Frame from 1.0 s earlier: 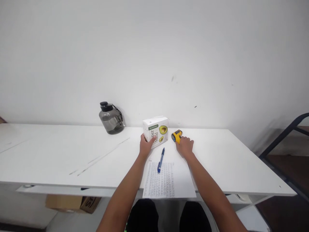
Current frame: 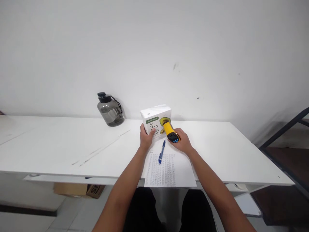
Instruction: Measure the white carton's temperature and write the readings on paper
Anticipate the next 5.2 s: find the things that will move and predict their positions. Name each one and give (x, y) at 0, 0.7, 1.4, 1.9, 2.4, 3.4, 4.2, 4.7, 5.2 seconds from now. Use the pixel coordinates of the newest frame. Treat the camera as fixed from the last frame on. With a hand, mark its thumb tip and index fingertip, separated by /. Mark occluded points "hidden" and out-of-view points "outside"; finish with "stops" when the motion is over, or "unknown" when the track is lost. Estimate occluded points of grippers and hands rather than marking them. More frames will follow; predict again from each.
yellow infrared thermometer: (170, 131) (172, 132) (173, 131) (174, 129) (182, 126) (179, 127) (176, 133) (179, 137) (179, 137)
left hand: (155, 128)/(147, 123) (156, 130)/(148, 123) (157, 130)/(148, 123) (156, 128)/(147, 123) (154, 126)/(144, 124) (154, 126)/(145, 124) (157, 131)/(146, 128) (158, 150)/(147, 141) (156, 149)/(146, 142)
right hand: (169, 139)/(171, 133) (172, 140)/(175, 126) (173, 138)/(175, 126) (173, 137)/(176, 124) (178, 131)/(184, 123) (177, 134)/(182, 123) (177, 141)/(178, 130) (170, 150)/(166, 151) unknown

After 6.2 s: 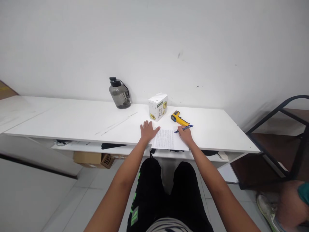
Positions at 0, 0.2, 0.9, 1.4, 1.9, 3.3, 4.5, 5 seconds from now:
yellow infrared thermometer: (178, 119) (178, 119) (178, 119) (178, 119) (178, 119) (176, 118) (177, 110) (173, 111)
blue pen: (184, 129) (184, 129) (185, 129) (184, 129) (185, 129) (170, 130) stops
left hand: (159, 127)/(151, 122) (159, 127)/(151, 122) (159, 127)/(150, 122) (159, 127)/(150, 122) (159, 127)/(151, 122) (159, 126)/(150, 121) (162, 110)/(155, 110) (163, 111)/(157, 110)
right hand: (179, 126)/(182, 132) (179, 126)/(182, 132) (179, 126)/(183, 132) (179, 126)/(183, 132) (180, 126)/(183, 132) (180, 120)/(184, 116) (177, 110)/(178, 114) (178, 109)/(175, 117)

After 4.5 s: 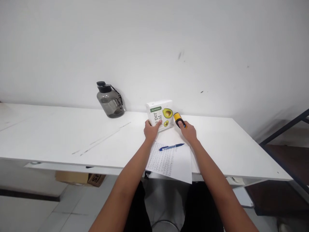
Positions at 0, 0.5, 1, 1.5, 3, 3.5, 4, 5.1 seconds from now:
yellow infrared thermometer: (179, 121) (174, 123) (176, 122) (177, 122) (182, 119) (190, 119) (187, 116) (181, 126)
left hand: (161, 120)/(152, 121) (162, 122)/(154, 120) (162, 123)/(154, 119) (162, 122)/(155, 119) (162, 122)/(154, 120) (161, 121)/(151, 120) (161, 121)/(150, 119) (163, 141)/(165, 136)
right hand: (179, 121)/(180, 125) (181, 121)/(176, 130) (186, 119)/(177, 125) (188, 119)/(178, 125) (193, 118)/(179, 125) (198, 116)/(186, 123) (189, 117)/(187, 118) (180, 134)/(178, 129)

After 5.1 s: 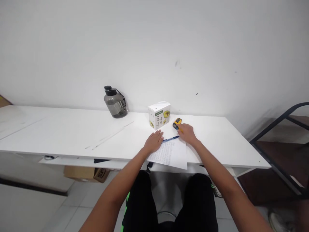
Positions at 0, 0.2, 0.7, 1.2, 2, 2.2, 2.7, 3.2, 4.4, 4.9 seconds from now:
blue pen: (170, 139) (168, 140) (185, 141) (175, 141) (185, 137) stops
sheet of paper with handwriting: (169, 153) (169, 152) (168, 151) (161, 153) (169, 150) stops
right hand: (177, 131)/(176, 127) (175, 139)/(174, 138) (175, 133)/(175, 137) (174, 129)/(173, 132) (176, 134)/(174, 139) (176, 135)/(178, 143) (175, 138)/(178, 145) stops

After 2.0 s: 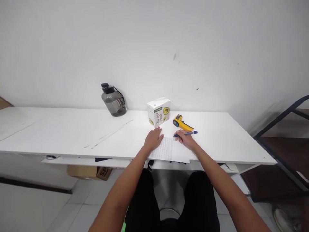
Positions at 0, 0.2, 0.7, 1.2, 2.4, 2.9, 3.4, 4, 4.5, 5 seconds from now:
blue pen: (186, 134) (186, 135) (183, 137) (183, 137) (184, 136) (184, 136) (186, 135) (171, 137) (169, 136) (169, 136)
left hand: (162, 135)/(161, 129) (162, 135)/(161, 129) (162, 135)/(161, 130) (162, 135)/(162, 130) (163, 135)/(162, 130) (163, 135)/(161, 130) (162, 135)/(162, 130) (163, 135)/(162, 130) (160, 132)/(158, 127) (162, 118)/(152, 118)
right hand: (176, 131)/(174, 136) (177, 131)/(178, 140) (175, 135)/(178, 142) (175, 135)/(179, 142) (176, 135)/(180, 141) (177, 135)/(179, 141) (177, 132)/(177, 138) (177, 135)/(175, 129) (179, 128)/(178, 123) (173, 123)/(178, 121)

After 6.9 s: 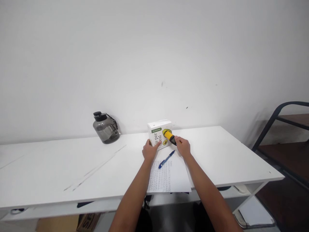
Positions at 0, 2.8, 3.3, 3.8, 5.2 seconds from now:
yellow infrared thermometer: (170, 137) hidden hidden (182, 135) (181, 143)
left hand: (160, 141)/(154, 142) (160, 140)/(154, 144) (160, 140)/(154, 144) (160, 140)/(154, 144) (157, 157)/(154, 151)

